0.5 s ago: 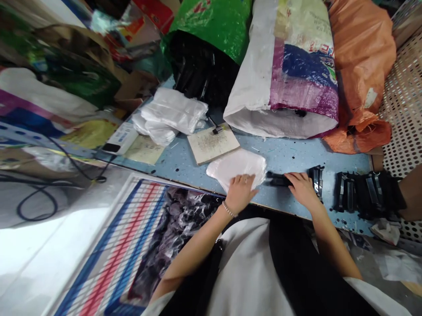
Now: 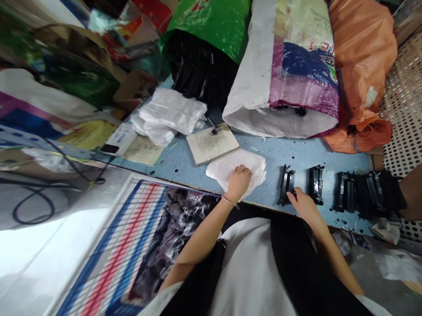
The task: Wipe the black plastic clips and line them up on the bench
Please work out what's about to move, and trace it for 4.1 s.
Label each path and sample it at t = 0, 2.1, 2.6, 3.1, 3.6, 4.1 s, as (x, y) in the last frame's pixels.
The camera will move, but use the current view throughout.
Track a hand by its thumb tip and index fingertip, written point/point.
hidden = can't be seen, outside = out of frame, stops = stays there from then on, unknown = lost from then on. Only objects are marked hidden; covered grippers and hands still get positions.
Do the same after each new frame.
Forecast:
pair of black plastic clips: (316, 184) (302, 183) (284, 181) (254, 176) (235, 181) (148, 218)
small clear plastic bag: hidden hidden (242, 172) (245, 174) (242, 175) (163, 210)
left hand: (251, 174)/(251, 177) (242, 185)/(242, 184) (246, 174)/(245, 174) (255, 198)/(267, 186) (253, 203)/(257, 191) (173, 217)/(171, 217)
right hand: (288, 193)/(292, 190) (305, 186)/(305, 181) unknown

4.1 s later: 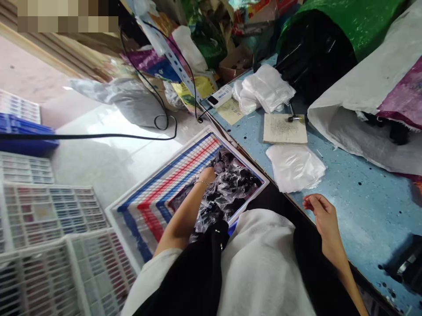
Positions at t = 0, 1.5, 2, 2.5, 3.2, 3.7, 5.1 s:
pair of black plastic clips: hidden hidden hidden hidden (390, 219) (369, 213) (381, 221)

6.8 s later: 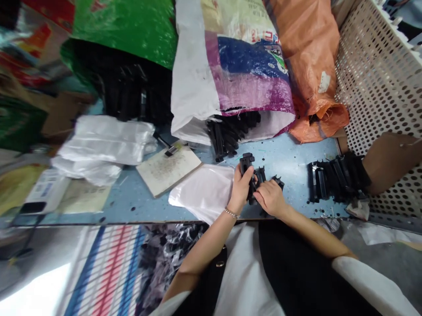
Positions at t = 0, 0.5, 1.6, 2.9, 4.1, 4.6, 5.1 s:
pair of black plastic clips: (248, 175) (256, 192) hidden hidden hidden hidden hidden
pair of black plastic clips: hidden (252, 119) (256, 180) hidden (258, 186) stops
pair of black plastic clips: hidden hidden (262, 139) (240, 173) (247, 190) (232, 189) (220, 158)
left hand: (249, 165)/(246, 163) (253, 183)/(250, 172) (253, 169)/(262, 177) (246, 170)/(239, 160) (249, 185)/(246, 173) (229, 192)/(223, 181) (220, 202)/(216, 198)
right hand: (252, 193)/(257, 198) (250, 123)/(253, 125) (268, 169)/(269, 168) (255, 184)/(253, 179) (281, 181)/(285, 171) (243, 213)/(242, 198) (217, 175)/(220, 169)

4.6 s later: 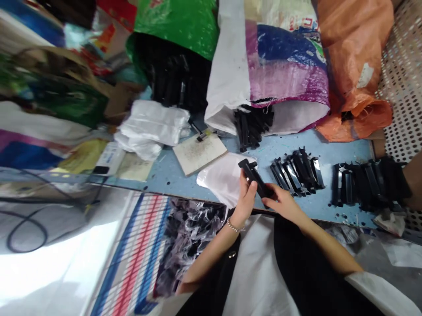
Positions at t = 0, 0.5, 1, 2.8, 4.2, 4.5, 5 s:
pair of black plastic clips: (281, 178) (281, 178) (281, 178) (260, 185) (235, 187) (237, 185) (197, 228)
pair of black plastic clips: (255, 178) (246, 147) (251, 151) hidden hidden hidden hidden
small clear plastic bag: hidden hidden hidden (226, 179) (224, 178) (231, 180) (199, 223)
left hand: (251, 180)/(246, 169) (240, 189)/(237, 185) (232, 177)/(232, 177) unknown
right hand: (263, 202)/(262, 188) (242, 162)/(244, 157) (258, 163)/(251, 167) (268, 196)/(258, 195) (245, 192)/(248, 194) (251, 191)/(253, 195) (271, 180)/(271, 170)

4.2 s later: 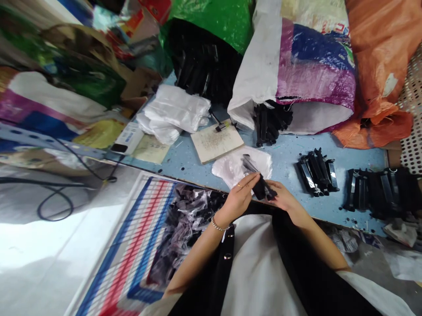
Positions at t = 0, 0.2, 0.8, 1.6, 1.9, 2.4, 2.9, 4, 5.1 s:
pair of black plastic clips: (258, 177) (261, 175) (216, 213) hidden hidden hidden hidden hidden hidden
small clear plastic bag: (245, 169) (251, 171) (214, 210) hidden hidden hidden hidden hidden hidden
pair of black plastic clips: (306, 176) (306, 176) (309, 168) (293, 185) (287, 176) (266, 177) (264, 186) hidden hidden
pair of black plastic clips: (318, 170) (318, 170) (318, 170) (318, 170) (318, 170) (318, 170) (318, 170) (289, 176) (275, 171)
left hand: (249, 188)/(260, 174) (251, 197)/(265, 187) (214, 216)/(222, 204) (255, 171)/(256, 174) (252, 171)/(253, 171) (254, 184)/(266, 170) (244, 185)/(247, 166) unknown
right hand: (263, 185)/(264, 187) (268, 184)/(269, 189) (287, 176)/(287, 167) (297, 195)/(301, 188) (288, 189)/(283, 192) (271, 187)/(269, 189) (269, 194)/(261, 199) (300, 179)/(290, 175) unknown

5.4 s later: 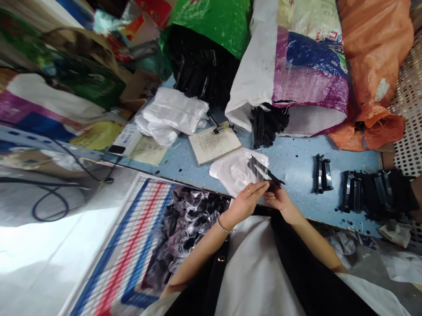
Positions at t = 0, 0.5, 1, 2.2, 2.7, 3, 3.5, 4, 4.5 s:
pair of black plastic clips: (265, 172) (242, 183) (198, 213) hidden hidden hidden hidden hidden hidden
small clear plastic bag: (249, 171) (240, 179) (200, 216) hidden hidden hidden hidden hidden hidden
pair of black plastic clips: (322, 174) (322, 174) (312, 174) (265, 183) (257, 184) (252, 170) (192, 222) hidden hidden
small clear plastic bag: hidden hidden (240, 173) (240, 171) (240, 171) (249, 170) (197, 222) hidden hidden
pair of black plastic clips: hidden hidden hidden hidden hidden (258, 129) (259, 129) (267, 161) (291, 185)
left hand: (253, 194)/(266, 182) (244, 217)/(251, 208) (209, 205)/(206, 208) (239, 177)/(243, 176) (238, 180)/(245, 163) (258, 201)/(269, 183) (197, 216)/(193, 218) (238, 184)/(248, 172) (298, 180)/(292, 182)
right hand: (265, 181)/(262, 184) (270, 192)/(264, 185) (312, 179)/(318, 173) (272, 191)/(268, 191) (262, 190)/(260, 191) (259, 186)/(261, 186) (258, 140)/(261, 136) (266, 165)/(260, 171) (294, 171)/(297, 168)

